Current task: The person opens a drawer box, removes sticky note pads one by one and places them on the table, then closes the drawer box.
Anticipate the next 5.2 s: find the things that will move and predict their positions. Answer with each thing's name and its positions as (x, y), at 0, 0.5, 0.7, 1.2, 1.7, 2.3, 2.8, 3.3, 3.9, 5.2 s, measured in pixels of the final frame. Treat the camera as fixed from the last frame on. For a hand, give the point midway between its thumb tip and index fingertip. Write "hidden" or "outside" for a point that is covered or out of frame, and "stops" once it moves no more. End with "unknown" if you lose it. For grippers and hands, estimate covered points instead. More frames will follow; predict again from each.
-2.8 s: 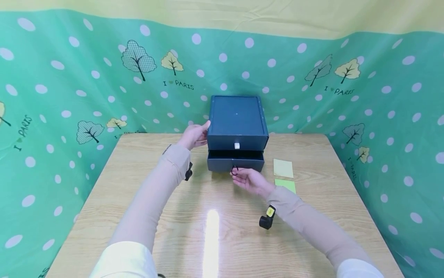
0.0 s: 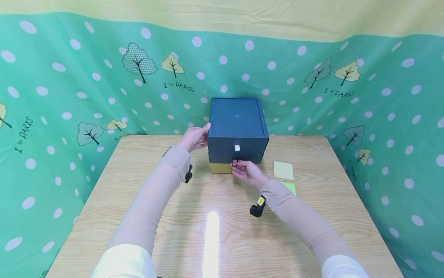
right hand: (234, 163) (233, 163) (233, 163) (236, 171) (237, 178) (236, 182) (234, 176) (231, 170) stops

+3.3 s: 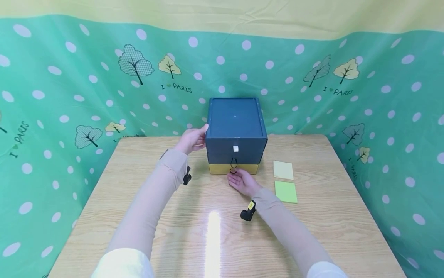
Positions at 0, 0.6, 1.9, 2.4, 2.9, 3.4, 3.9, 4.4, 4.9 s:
right hand: (230, 171) (229, 172) (230, 173) (230, 174) (231, 174) (231, 175) (231, 177) (231, 180) (231, 183)

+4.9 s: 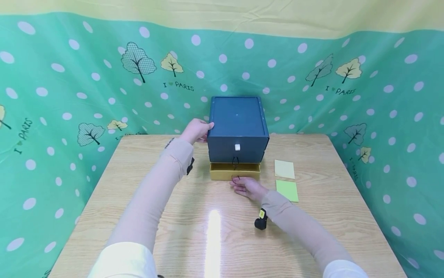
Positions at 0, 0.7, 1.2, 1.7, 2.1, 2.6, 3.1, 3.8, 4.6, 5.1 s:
yellow drawer with black loop handle: (235, 172) (236, 174) (235, 175) (236, 176) (236, 177) (236, 179) (236, 180) (236, 182) (237, 184) (237, 186)
right hand: (232, 181) (232, 185) (233, 186) (233, 189) (232, 191) (233, 196) (232, 200) (232, 204) (232, 210) (233, 213)

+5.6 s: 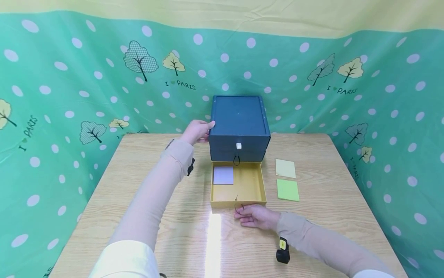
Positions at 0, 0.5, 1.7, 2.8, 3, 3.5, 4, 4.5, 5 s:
right hand: (234, 215) (235, 218) (236, 225) (237, 205) (238, 194) (233, 180) (230, 176) (231, 173) (233, 173)

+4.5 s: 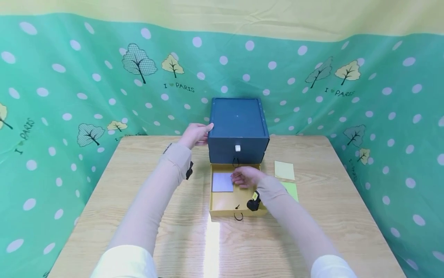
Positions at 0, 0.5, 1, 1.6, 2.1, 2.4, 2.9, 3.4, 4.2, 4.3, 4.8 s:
right hand: (230, 175) (232, 175) (225, 178) (222, 179) (223, 177) (223, 177) (226, 178) (226, 179) (227, 179) stops

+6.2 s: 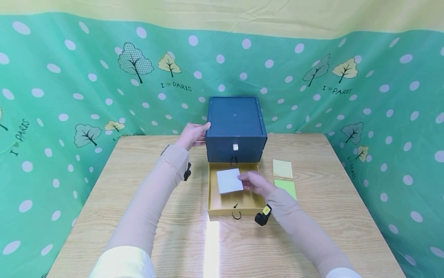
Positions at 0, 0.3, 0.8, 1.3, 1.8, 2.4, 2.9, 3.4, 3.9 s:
lavender sticky note pad: (230, 181) (234, 182) (244, 183) (251, 185) (265, 189) (279, 195) (287, 203) (290, 208) (292, 213)
right hand: (234, 180) (238, 181) (251, 181) (256, 183) (270, 187) (285, 193) (291, 202) (294, 207) (296, 212)

